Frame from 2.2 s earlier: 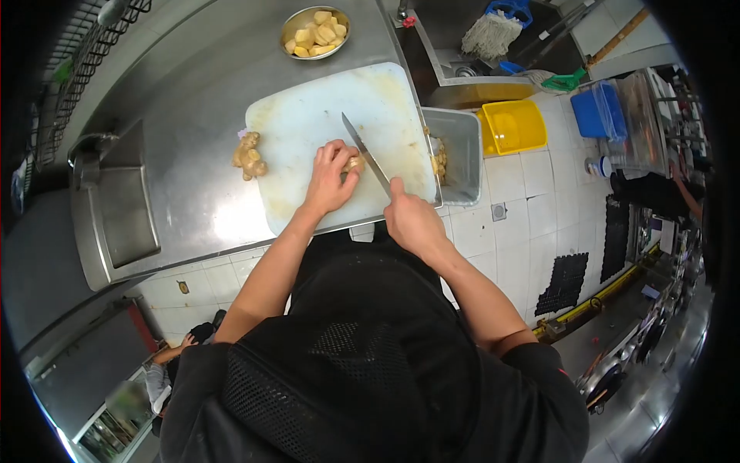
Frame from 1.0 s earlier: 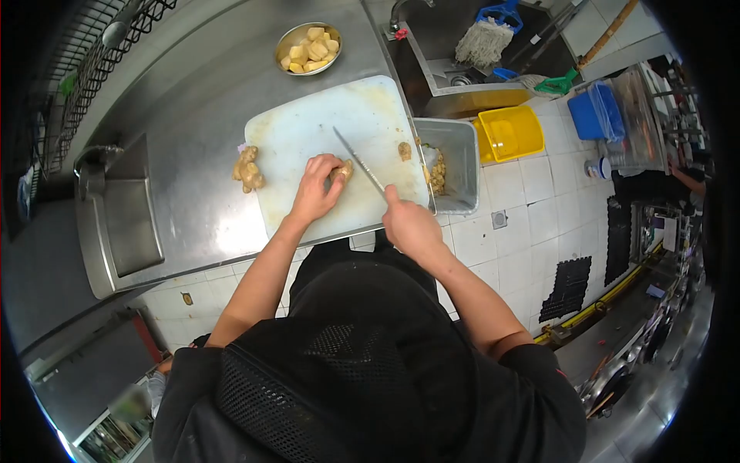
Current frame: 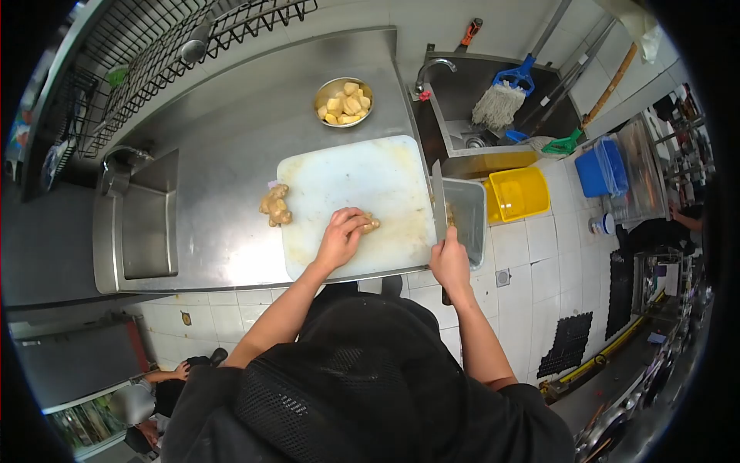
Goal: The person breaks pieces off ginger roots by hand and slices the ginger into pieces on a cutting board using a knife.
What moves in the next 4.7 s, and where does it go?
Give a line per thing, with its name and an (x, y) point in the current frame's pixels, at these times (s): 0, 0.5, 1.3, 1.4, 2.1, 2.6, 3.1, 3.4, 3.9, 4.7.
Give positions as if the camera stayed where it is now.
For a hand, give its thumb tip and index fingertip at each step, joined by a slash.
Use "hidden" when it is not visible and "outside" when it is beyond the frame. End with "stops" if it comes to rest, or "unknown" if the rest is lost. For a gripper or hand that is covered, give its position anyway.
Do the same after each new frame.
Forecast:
large kitchen knife: (441, 211) (380, 232) (363, 202) (355, 201) (356, 199) (354, 201) (352, 200) (355, 199) (357, 197) (359, 195)
small ginger piece: (367, 223) (366, 225) (366, 227) (362, 229) (352, 227) (345, 225) stops
left hand: (359, 227)/(365, 219) (364, 227)/(365, 216) (364, 239)/(362, 224) (363, 239)/(356, 222) (362, 236)/(348, 225) (354, 233)/(339, 222) stops
right hand: (436, 241)/(442, 231) (397, 271)/(401, 258) (380, 227)/(376, 214) (379, 229)/(371, 210) (376, 218)/(367, 198) (375, 217)/(368, 203) (375, 218)/(368, 201) (377, 215)/(368, 198) stops

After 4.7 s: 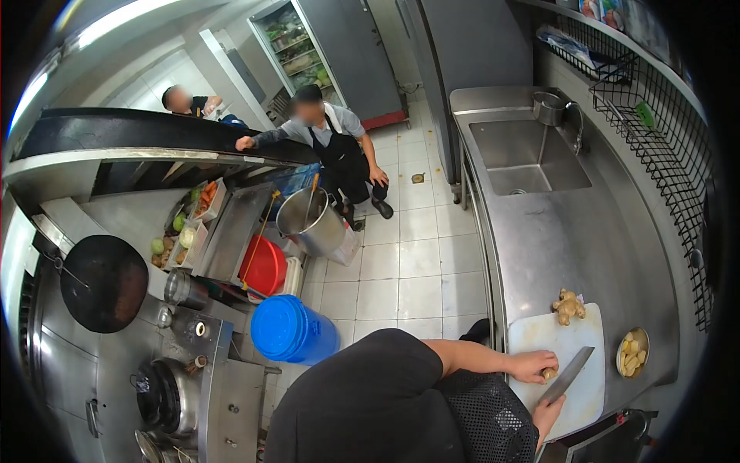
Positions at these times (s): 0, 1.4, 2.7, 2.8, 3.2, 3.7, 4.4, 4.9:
large kitchen knife: (565, 380) (553, 390) (558, 395) (560, 394) (556, 411) (563, 422) (552, 400) (549, 400)
left hand: (537, 381)/(550, 368) (548, 375)/(552, 372) (537, 373)/(545, 367) (535, 374)/(544, 367) (534, 377)/(547, 369) (534, 381)/(546, 371) (534, 389)/(542, 383) (536, 386)/(543, 379)
right hand: (547, 398)/(562, 391) (526, 418)/(533, 417) (538, 407)/(550, 405) (540, 405)/(554, 403) (525, 416)/(536, 417) (536, 432)/(547, 437) (544, 416)/(544, 417) (530, 420)/(544, 410)

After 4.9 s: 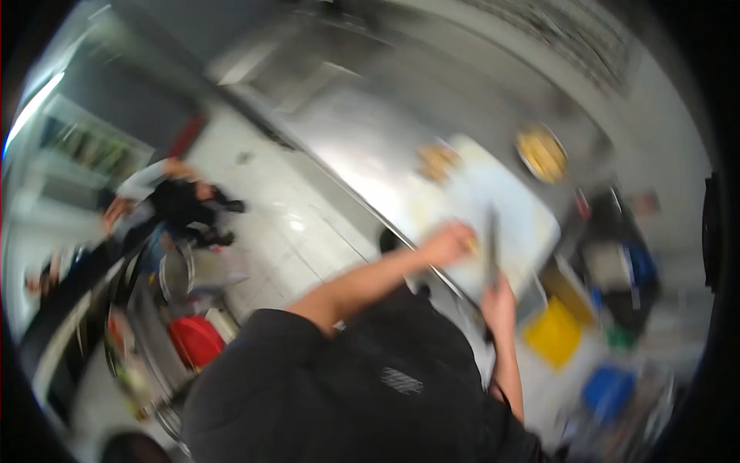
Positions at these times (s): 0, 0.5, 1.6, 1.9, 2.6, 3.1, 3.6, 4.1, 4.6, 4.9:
large kitchen knife: (493, 255) (488, 257) (484, 242) (476, 249) (474, 243) (481, 238) (478, 258) (489, 244) (523, 293) (500, 270)
right hand: (489, 284)/(495, 266) (481, 302)/(490, 285) (481, 276)/(484, 270) (470, 298)/(481, 282) (467, 287)/(479, 274) (480, 266)/(485, 259) (471, 301)/(477, 295) (484, 272)/(483, 263) (506, 316)/(515, 305) (483, 308)/(489, 302)

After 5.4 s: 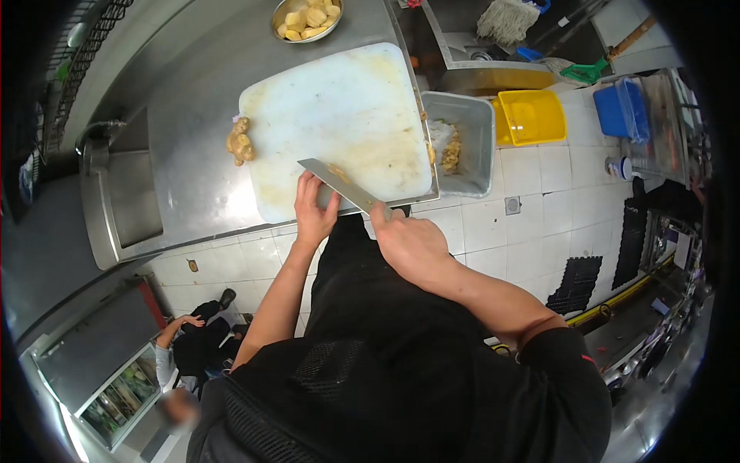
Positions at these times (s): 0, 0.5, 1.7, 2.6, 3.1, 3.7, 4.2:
large kitchen knife: (346, 188) (337, 155) (438, 148) (340, 177) (360, 160) (347, 193) (340, 173)
small ginger piece: (330, 181) (333, 177) (329, 176) (340, 185) (347, 182) (342, 193) (344, 184)
left hand: (335, 189)/(326, 173) (338, 184)/(327, 168) (333, 181)/(310, 171) (345, 187)/(339, 170) stops
right hand: (388, 231)/(387, 204) (377, 196)/(375, 182) (435, 187)/(438, 180) (382, 219)/(380, 195) (389, 186)/(387, 176) (388, 234)/(386, 204) (381, 212)/(380, 196)

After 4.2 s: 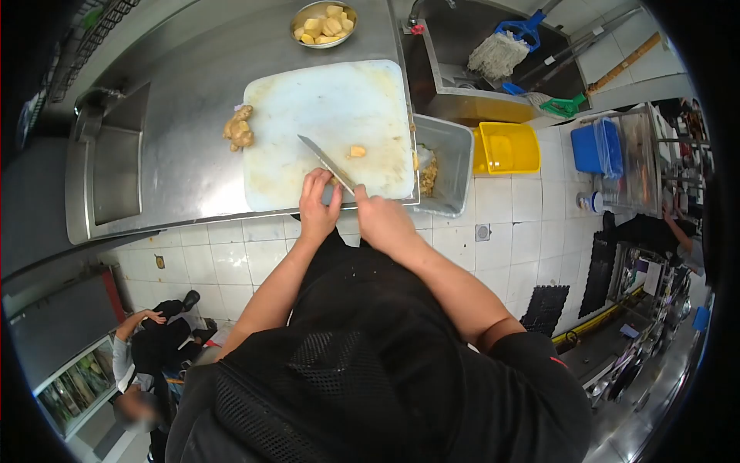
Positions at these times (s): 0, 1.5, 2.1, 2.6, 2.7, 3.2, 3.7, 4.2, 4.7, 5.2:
large kitchen knife: (332, 168) (345, 176) (343, 164) (339, 184) (330, 173) (330, 174) (338, 173) (336, 170) (436, 177) (422, 167)
small ginger piece: (333, 181) (336, 186) (336, 186) (333, 191) (337, 188) (336, 189) (335, 186) (333, 188) (311, 73) hidden
left hand: (337, 184)/(330, 170) (332, 193)/(331, 180) (332, 193)/(329, 181) (333, 196)/(329, 182) (333, 195)/(330, 182) (331, 195)/(330, 183) (332, 194)/(330, 181) (335, 196)/(330, 181) (320, 71)/(299, 73) (278, 51)/(269, 42)
right hand: (365, 208)/(366, 195) (381, 217)/(379, 200) (378, 203)/(374, 190) (380, 216)/(382, 206) (375, 200)/(378, 193) (376, 196)/(369, 190) (382, 202)/(375, 197) (368, 194)/(362, 190) (428, 206)/(426, 205) (411, 198)/(412, 209)

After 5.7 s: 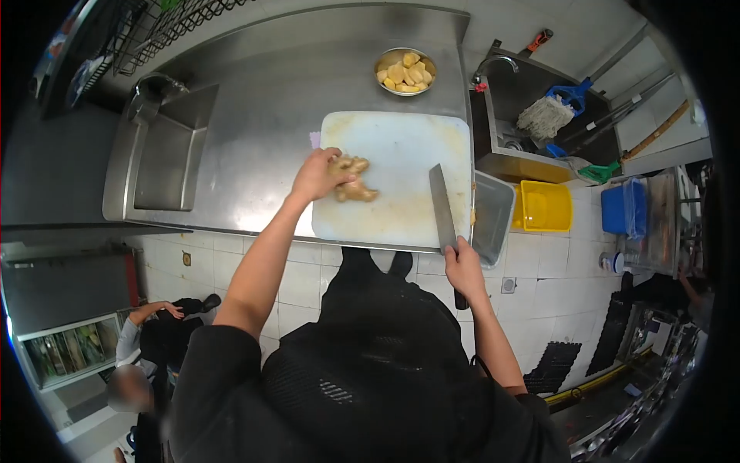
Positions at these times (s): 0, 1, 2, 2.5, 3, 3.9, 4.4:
large kitchen knife: (443, 216) (418, 198) (409, 208) (402, 217) (400, 210) (430, 211) (443, 201)
large knobby ginger root: (350, 179) (385, 195) (378, 199) (380, 198) (378, 197) (373, 207) (346, 140)
left hand: (352, 179)/(338, 152) (375, 205)/(372, 178) (372, 208)/(372, 185) (375, 205)/(363, 175) (373, 206)/(365, 177) (383, 214)/(374, 191) (357, 136)/(344, 124)
right hand: (449, 244)/(452, 245) (432, 234)/(438, 234) (430, 241)/(437, 241) (429, 256)/(435, 252) (436, 245)/(435, 239) (445, 239)/(456, 242) (449, 226)/(456, 223)

